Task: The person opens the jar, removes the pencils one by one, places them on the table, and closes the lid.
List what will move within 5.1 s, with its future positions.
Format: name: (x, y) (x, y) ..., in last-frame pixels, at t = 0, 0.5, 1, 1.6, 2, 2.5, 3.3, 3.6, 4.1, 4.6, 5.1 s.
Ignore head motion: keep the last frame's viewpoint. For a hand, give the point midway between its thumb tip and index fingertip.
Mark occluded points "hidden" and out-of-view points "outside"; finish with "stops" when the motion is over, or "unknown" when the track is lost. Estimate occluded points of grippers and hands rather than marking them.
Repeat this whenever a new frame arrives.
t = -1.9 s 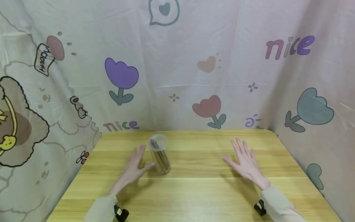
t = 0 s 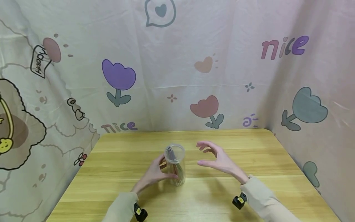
left hand: (171, 165) (176, 167) (177, 167) stops
right hand: (194, 154) (184, 154) (178, 155) (176, 155) stops

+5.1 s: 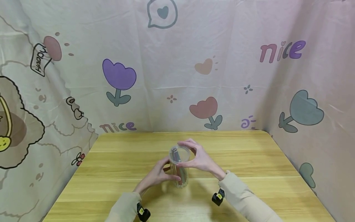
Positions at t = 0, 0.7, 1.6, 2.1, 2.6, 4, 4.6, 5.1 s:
clear round lid: (179, 154) (180, 154) (180, 153) (182, 151) (193, 151) (202, 179) (200, 182) (199, 182)
right hand: (174, 156) (174, 156) (176, 154) (179, 151) (187, 151) (197, 182) (196, 184) (195, 185)

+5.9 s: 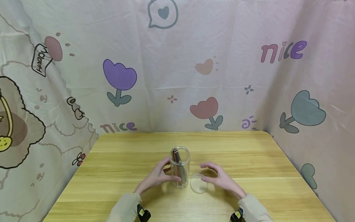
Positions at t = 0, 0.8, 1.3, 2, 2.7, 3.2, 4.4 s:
right hand: (198, 174) (190, 154) (180, 152) (176, 154) (177, 156) (177, 156) (184, 149)

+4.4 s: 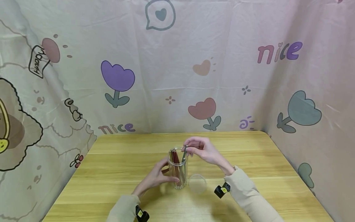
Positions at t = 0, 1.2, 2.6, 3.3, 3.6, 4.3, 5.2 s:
green pencil: (183, 163) (196, 147) (213, 154) (216, 164) (216, 169) (216, 173) (216, 174)
right hand: (182, 150) (208, 135) (222, 131) (213, 143) (210, 147) (209, 153) (208, 156)

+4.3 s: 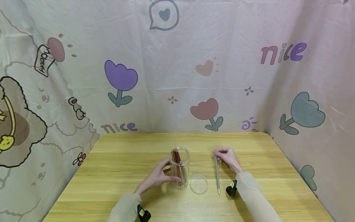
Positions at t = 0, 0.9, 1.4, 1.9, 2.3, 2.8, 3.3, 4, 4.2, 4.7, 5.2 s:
right hand: (211, 153) (210, 156) (210, 156) (210, 156) (210, 155) (210, 154) (208, 151) (202, 149) (199, 149) (189, 153) (183, 159)

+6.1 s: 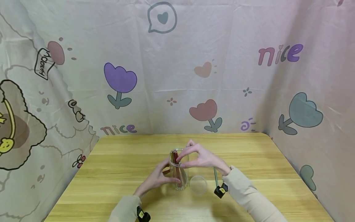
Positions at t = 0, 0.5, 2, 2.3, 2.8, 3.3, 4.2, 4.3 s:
green pencil: hidden (182, 174) (185, 168) (186, 165) (186, 159) (189, 151) (203, 141) (204, 140)
right hand: (175, 166) (176, 168) (182, 155) (183, 152) (187, 143) (195, 135) (216, 125) (218, 125)

